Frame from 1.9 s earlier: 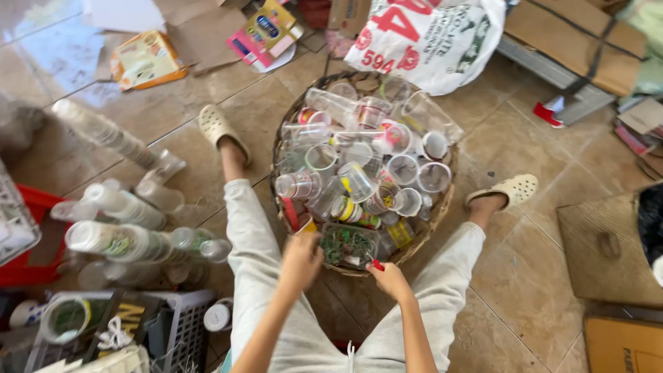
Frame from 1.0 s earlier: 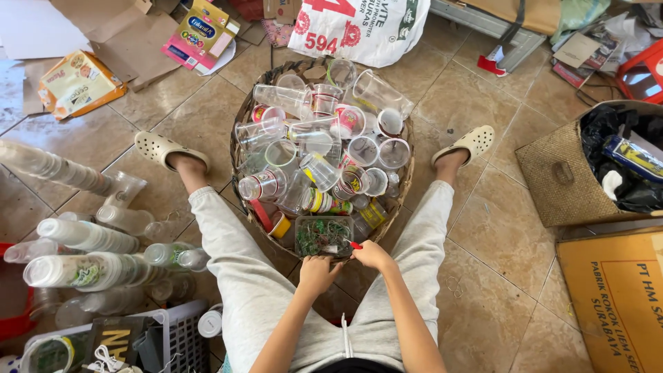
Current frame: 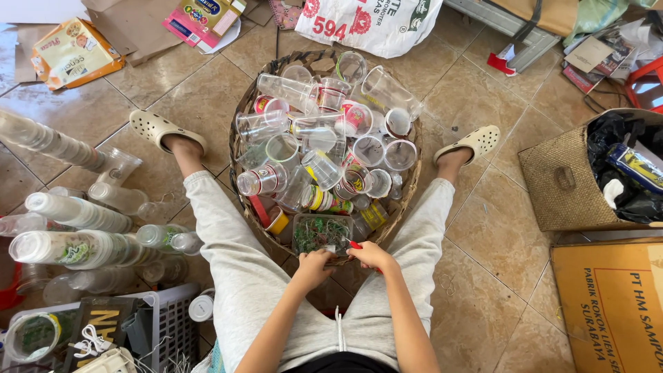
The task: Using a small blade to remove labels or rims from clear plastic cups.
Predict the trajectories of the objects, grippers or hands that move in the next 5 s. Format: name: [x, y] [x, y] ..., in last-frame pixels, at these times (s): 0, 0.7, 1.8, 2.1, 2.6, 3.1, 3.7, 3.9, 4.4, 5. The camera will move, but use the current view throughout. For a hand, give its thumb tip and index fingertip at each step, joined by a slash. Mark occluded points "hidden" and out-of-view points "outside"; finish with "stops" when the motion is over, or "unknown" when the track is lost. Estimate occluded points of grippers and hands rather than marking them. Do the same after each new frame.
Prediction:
stack of clear plastic cups with red rims: [262, 179] [258, 179] [273, 154] [300, 175] [328, 199] [338, 200] [342, 195] [344, 194] [347, 191] [349, 188]
red-handled utility knife: [354, 246] [359, 247] [368, 225] [372, 215] [399, 223] [407, 228] [415, 230] stops
left hand: [333, 272]/[333, 261] [253, 173]/[246, 190] [259, 162]/[264, 155] [279, 177]/[292, 160] [298, 188]/[328, 177] [308, 183]/[352, 179] [325, 196]/[362, 194] [322, 195]/[358, 198] [327, 198]/[364, 195] [330, 196]/[363, 187]
right hand: [350, 254]/[351, 259] [346, 249]/[349, 254] [357, 234]/[357, 224] [353, 219]/[355, 209] [369, 211]/[372, 199] [374, 214]/[381, 210] [388, 210]/[390, 211] [390, 209]/[389, 209] [382, 212]/[392, 207] [381, 212]/[390, 214]

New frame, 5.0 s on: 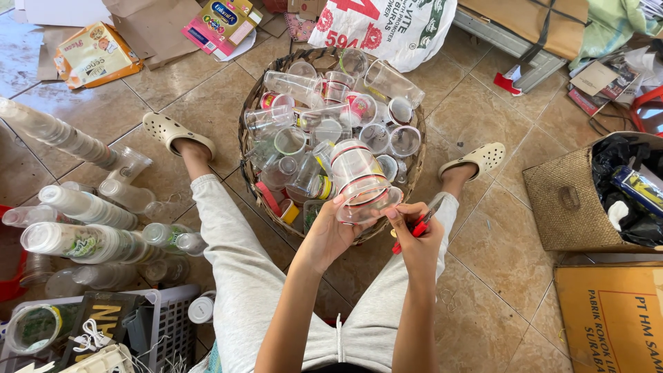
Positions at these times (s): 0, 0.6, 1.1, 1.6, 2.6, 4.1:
stack of clear plastic cups with red rims: [359, 181] [349, 185] [333, 189] [344, 191] [356, 179] [317, 182]
red-handled utility knife: [421, 226] [393, 225] [389, 225] [410, 221] [407, 228] [373, 237]
left hand: [338, 192]/[370, 186] [352, 225]/[346, 178] [326, 215]/[349, 180] [333, 194]/[363, 183] [322, 199]/[357, 173] [321, 218]/[315, 170]
right hand: [387, 211]/[396, 214] [365, 224]/[382, 196] [355, 226]/[369, 205] [379, 212]/[391, 206] [383, 215]/[383, 218] [358, 240]/[359, 213]

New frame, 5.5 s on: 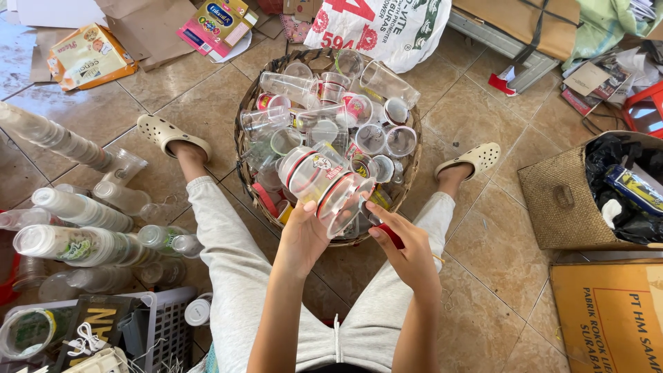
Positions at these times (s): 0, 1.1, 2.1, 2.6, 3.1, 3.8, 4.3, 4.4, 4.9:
stack of clear plastic cups with red rims: [324, 189] [307, 192] [309, 191] [311, 191] [318, 193] [317, 192] [317, 192] [320, 193] [324, 195]
red-handled utility knife: [384, 230] [368, 231] [369, 225] [374, 229] stops
left hand: [312, 203]/[322, 171] [301, 200]/[321, 176] [293, 193]/[327, 179] [287, 194]/[330, 180] [292, 191]/[337, 185] [291, 190]/[327, 188] [288, 184]/[328, 182] [294, 186]/[330, 185] [299, 185]/[335, 183]
right hand: [371, 229]/[365, 202] [353, 231]/[346, 209] [354, 221]/[355, 195] [357, 230]/[359, 200] [360, 227]/[360, 200] stops

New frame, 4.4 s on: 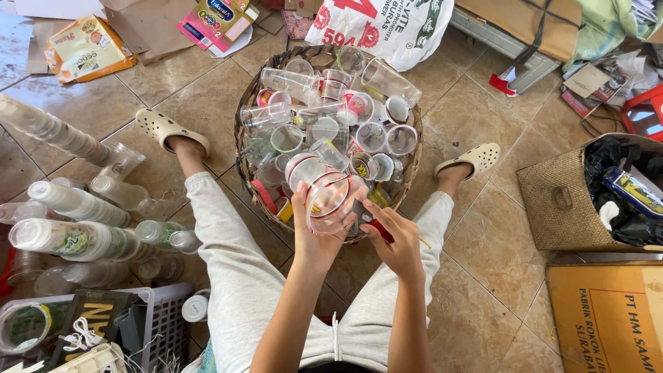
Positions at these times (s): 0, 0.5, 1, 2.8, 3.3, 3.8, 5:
stack of clear plastic cups with red rims: [322, 191] [326, 193] [319, 195] [250, 177] [270, 177] [267, 174] [327, 185]
red-handled utility knife: [377, 226] [377, 224] [402, 218] hidden hidden hidden [397, 219]
left hand: [296, 184]/[332, 183] [301, 183]/[337, 181] [286, 177]/[327, 177] [215, 173]/[251, 167] [242, 163]/[271, 162] [242, 170]/[268, 157] [308, 222]/[292, 151]
right hand: [363, 224]/[363, 199] [364, 222]/[365, 201] [394, 211]/[400, 185] unknown

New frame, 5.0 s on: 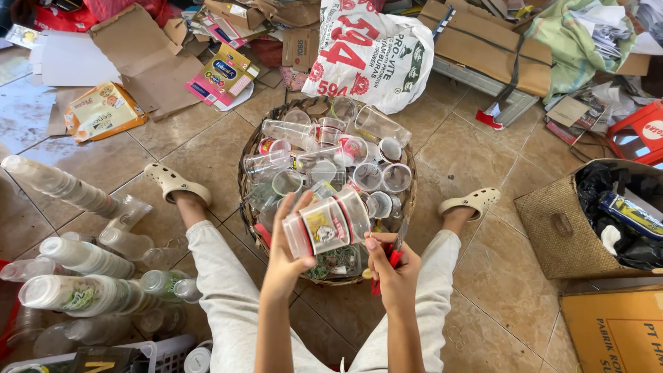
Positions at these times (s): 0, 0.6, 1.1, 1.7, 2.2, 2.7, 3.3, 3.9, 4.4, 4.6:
stack of clear plastic cups with red rims: [326, 225] [334, 255] [346, 235] [320, 233] [316, 235] [305, 228] [314, 234] [307, 230] [304, 227] [311, 232]
red-handled utility knife: [395, 255] [390, 275] [407, 265] [377, 264] [375, 277] [369, 271] [369, 272] [368, 271] [368, 273] [373, 268]
left hand: [310, 263]/[293, 195] [339, 279]/[324, 216] [275, 241]/[273, 200] [348, 253]/[308, 214] [336, 268]/[305, 228] [344, 254]/[306, 223] [353, 256]/[320, 228] [340, 252]/[311, 226] [335, 251]/[307, 225] [344, 255]/[313, 225]
right hand: [371, 244]/[367, 239] [362, 263]/[367, 259] [388, 246]/[390, 247] [354, 254]/[358, 257] [381, 264]/[372, 233] [357, 274]/[352, 254] [360, 273]/[356, 254] [356, 272]/[360, 260] [352, 269]/[356, 259] [359, 265]/[363, 255]

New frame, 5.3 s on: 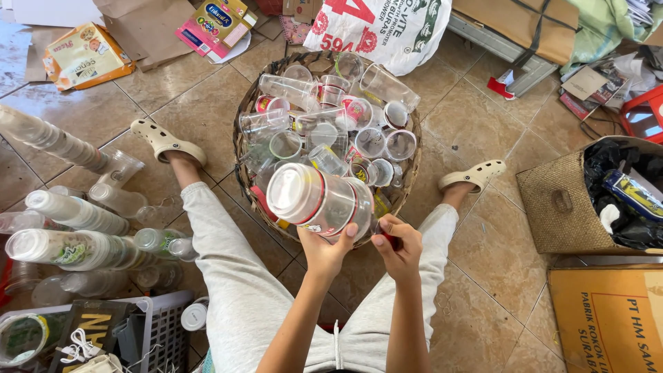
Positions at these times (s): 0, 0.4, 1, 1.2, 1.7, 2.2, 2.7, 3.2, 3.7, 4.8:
stack of clear plastic cups with red rims: [319, 203] [318, 202] [328, 207] [327, 207] [335, 213] [335, 214] [319, 212] [334, 222] [329, 218] [328, 217]
red-handled utility knife: [390, 239] [383, 240] [382, 236] [382, 237] [386, 242] [386, 242] [378, 250] [387, 241] [379, 242] [380, 248]
left hand: [358, 227]/[328, 193] [359, 224]/[328, 197] [372, 230]/[337, 190] [373, 231]/[342, 190] [378, 243]/[349, 192] [376, 248]/[349, 193] [367, 235]/[333, 185] [378, 240]/[347, 196] [376, 236]/[345, 196] [371, 238]/[342, 193]
right hand: [376, 237]/[377, 227] [372, 239]/[371, 229] [385, 236]/[382, 226] [387, 240]/[384, 229] [392, 238]/[390, 228] [393, 239]/[389, 229] [368, 258]/[369, 244] [388, 245]/[385, 236] [387, 243]/[382, 233] [389, 254]/[390, 226]

